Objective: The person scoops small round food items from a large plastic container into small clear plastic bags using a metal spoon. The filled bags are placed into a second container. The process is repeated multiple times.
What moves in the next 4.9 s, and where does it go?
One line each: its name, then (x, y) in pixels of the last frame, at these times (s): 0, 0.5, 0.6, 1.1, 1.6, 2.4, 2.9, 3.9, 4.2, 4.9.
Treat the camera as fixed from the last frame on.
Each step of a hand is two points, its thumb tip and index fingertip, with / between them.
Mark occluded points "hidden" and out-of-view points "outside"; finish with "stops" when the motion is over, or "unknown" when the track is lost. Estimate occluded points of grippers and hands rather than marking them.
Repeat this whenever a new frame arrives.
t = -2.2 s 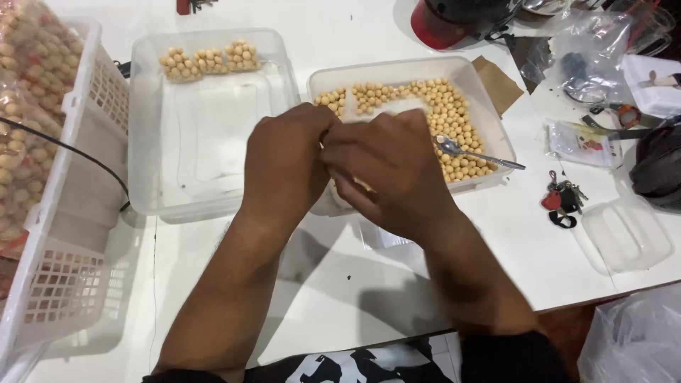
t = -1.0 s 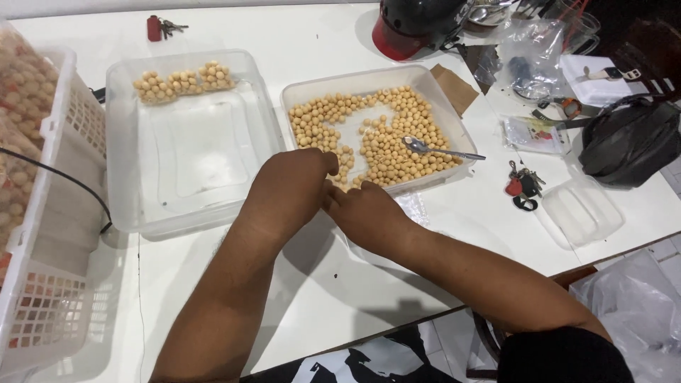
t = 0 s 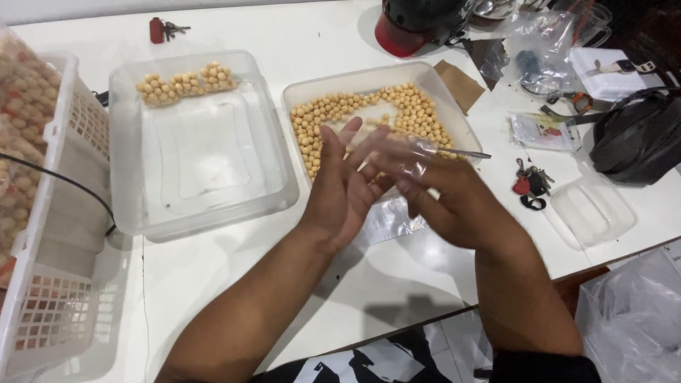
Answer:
metal spoon: (447, 150) (447, 150) (447, 150) (437, 148) (448, 128) (372, 114) (461, 118) (373, 168) (384, 156) (350, 137)
small clear plastic bag: (389, 154) (343, 169) (329, 155) (252, 121) (255, 120) (261, 120) (264, 122) (277, 129) (282, 134) (286, 133)
left hand: (321, 131)/(359, 118) (292, 118)/(318, 113) (272, 107)/(300, 101) (187, 87)/(221, 82) (194, 84)/(227, 78) (202, 87)/(236, 82) (204, 87)/(237, 84) (219, 97)/(254, 96) (225, 97)/(262, 103) (232, 104)/(267, 107)
right hand: (401, 184)/(377, 163) (365, 209)/(331, 183) (377, 214)/(344, 190) (457, 152)/(470, 165) (467, 142)/(465, 129) (388, 114)/(378, 115) (492, 133)/(483, 123) (391, 162)/(386, 169) (406, 155)/(401, 154) (383, 129)/(374, 133)

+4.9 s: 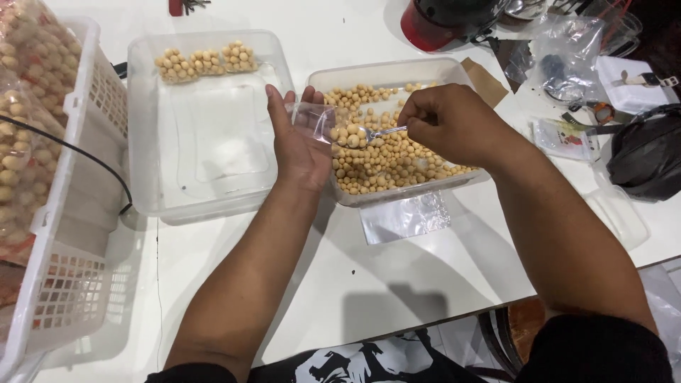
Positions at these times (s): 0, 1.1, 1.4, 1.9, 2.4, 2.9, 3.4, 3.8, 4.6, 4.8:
metal spoon: (383, 132) (396, 97) (357, 102) (393, 73) (440, 84) (398, 150) (422, 113) (430, 62) (397, 76) (408, 69)
small clear plastic bag: (312, 122) (330, 115) (337, 123) (378, 111) (329, 100) (327, 94) (326, 96) (340, 104) (351, 105) (351, 106)
left hand: (264, 88)/(293, 94) (306, 106)/(318, 94) (317, 113)/(325, 98) (353, 109)/(384, 114) (312, 95)/(333, 92) (304, 94)/(329, 90) (306, 97)/(325, 93) (327, 100)/(341, 100) (344, 112)/(363, 112) (355, 118)/(365, 112)
right hand: (416, 126)/(405, 129) (430, 116)/(425, 107) (366, 138)/(368, 129) (412, 87)/(415, 89) (471, 89)/(466, 96) (406, 151)/(406, 149) (443, 120)/(441, 119) (463, 52)/(469, 63) (433, 59)/(439, 68) (454, 53)/(452, 60)

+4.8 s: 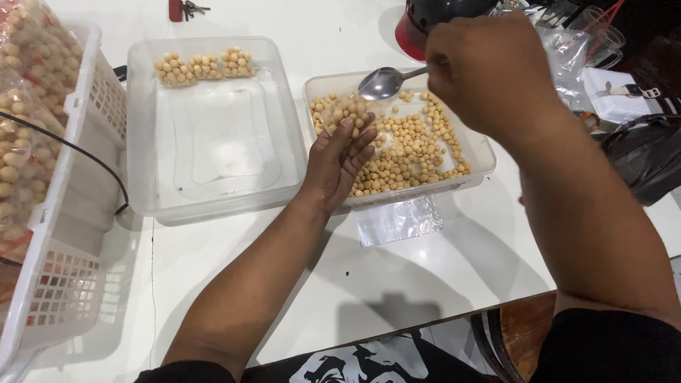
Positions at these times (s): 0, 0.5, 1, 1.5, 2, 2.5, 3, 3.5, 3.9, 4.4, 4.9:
metal spoon: (402, 77) (447, 70) (428, 88) (391, 138) (390, 133) (421, 92) (414, 87) (386, 95) (410, 60) (364, 66) (385, 56)
small clear plastic bag: (347, 111) (350, 112) (340, 115) (315, 108) (315, 116) (327, 119) (328, 123) (344, 124) (341, 119) (334, 119) (356, 110)
left hand: (350, 122)/(360, 117) (346, 118)/(360, 113) (324, 109)/(347, 100) (292, 96)/(321, 85) (284, 100)/(323, 96) (309, 103)/(330, 91) (297, 104)/(338, 91) (313, 109)/(352, 104) (333, 113)/(348, 99) (329, 109)/(341, 90) (362, 136)/(352, 110)
right hand: (445, 61)/(443, 68) (491, 71)/(494, 73) (461, 95)/(456, 102) (404, 135)/(405, 135) (409, 132)/(409, 137) (454, 91)/(449, 95) (449, 74)/(454, 87) (423, 80)/(424, 90) (452, 51)/(446, 55) (365, 98)/(370, 95) (379, 86)/(380, 81)

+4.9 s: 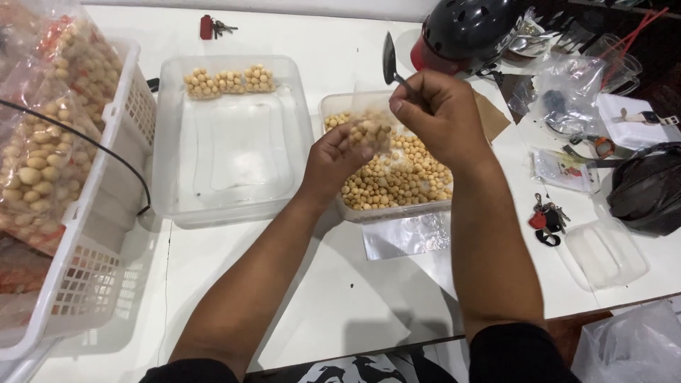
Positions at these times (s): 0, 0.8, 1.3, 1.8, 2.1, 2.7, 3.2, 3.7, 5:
metal spoon: (398, 79) (417, 88) (458, 78) (468, 79) (457, 87) (456, 90) (459, 103) (474, 108) (417, 133)
small clear plastic bag: (368, 128) (354, 134) (277, 79) (273, 77) (264, 77) (273, 86) stops
small clear plastic bag: hidden hidden hidden hidden hidden hidden hidden (403, 237) (369, 176)
left hand: (374, 152)/(365, 127) (347, 111)/(350, 111) (263, 54)/(260, 62) (262, 59)/(260, 66) (249, 53)/(253, 62) (269, 55)/(265, 48) (342, 111)/(343, 91) (372, 281)/(380, 260) (358, 151)/(371, 166)
right hand: (391, 106)/(392, 101) (416, 111)/(418, 95) (453, 97)/(454, 91) (467, 98)/(470, 94) (459, 104)/(464, 102) (457, 107)/(462, 102) (484, 110)/(473, 110) (497, 117)/(493, 122) (399, 158)/(397, 148)

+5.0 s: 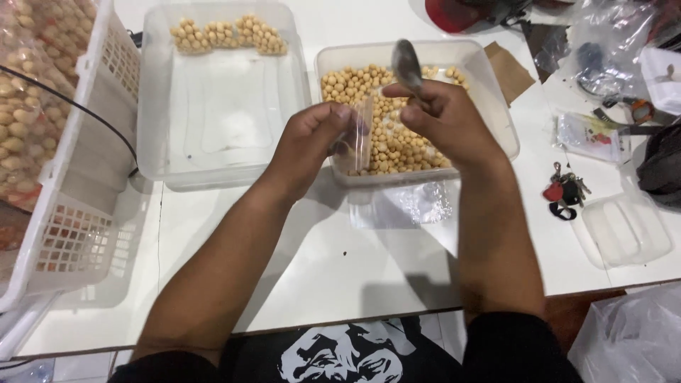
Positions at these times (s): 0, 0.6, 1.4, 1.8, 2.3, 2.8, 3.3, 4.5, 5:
metal spoon: (415, 87) (406, 50) (493, 30) (363, 151) (349, 112) (343, 100) (330, 98) (342, 124) (336, 119)
small clear plastic bag: (359, 135) (332, 111) (270, 62) (246, 35) (251, 42) (260, 62) (270, 72) (327, 122) (329, 125)
small clear plastic bag: (361, 137) (344, 109) (400, 84) (346, 202) (353, 168) (350, 173) (395, 206) stops
left hand: (346, 107)/(362, 125) (296, 71)/(327, 88) (266, 58)/(276, 47) (247, 50)/(254, 66) (253, 54)/(252, 76) (257, 57)/(255, 76) (265, 60)/(262, 80) (327, 121)/(324, 117) (334, 126)/(329, 121)
right hand: (394, 116)/(393, 105) (365, 95)/(364, 89) (437, 71)/(439, 76) (368, 174)/(370, 182) (366, 140)/(378, 154) (363, 127)/(373, 139) (331, 117)/(347, 126) (345, 114)/(333, 99) (346, 120)/(338, 110)

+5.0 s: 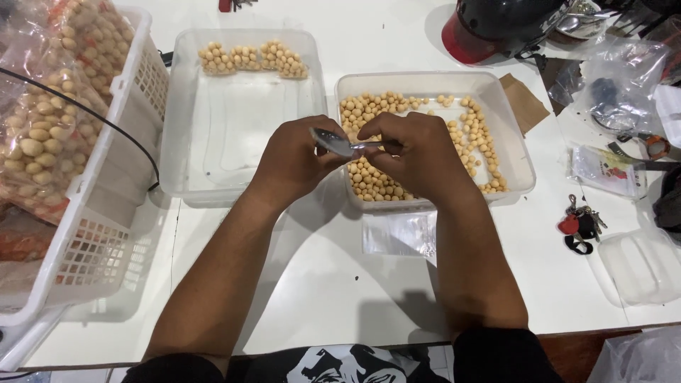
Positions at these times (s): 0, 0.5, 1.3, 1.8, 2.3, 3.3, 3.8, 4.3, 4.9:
metal spoon: (356, 147) (375, 135) (367, 163) (425, 97) (437, 92) (406, 103) (379, 132) (349, 179) (326, 177)
small clear plastic bag: (349, 152) (353, 153) (366, 157) (380, 138) (369, 121) (357, 127) (354, 122) (328, 148) (304, 137)
left hand: (354, 153)/(349, 148) (355, 152)/(346, 151) (366, 169)/(360, 160) (364, 152)/(360, 121) (367, 138)/(365, 136) (366, 141)/(365, 137) (298, 120)/(319, 103) (277, 103)/(298, 101) (261, 95)/(290, 90)
right hand: (366, 149)/(360, 139) (383, 141)/(372, 127) (376, 162)/(357, 148) (410, 127)/(410, 118) (396, 124)/(406, 111) (385, 126)/(383, 117) (397, 133)/(390, 135) (348, 163)/(329, 161) (351, 172)/(306, 139)

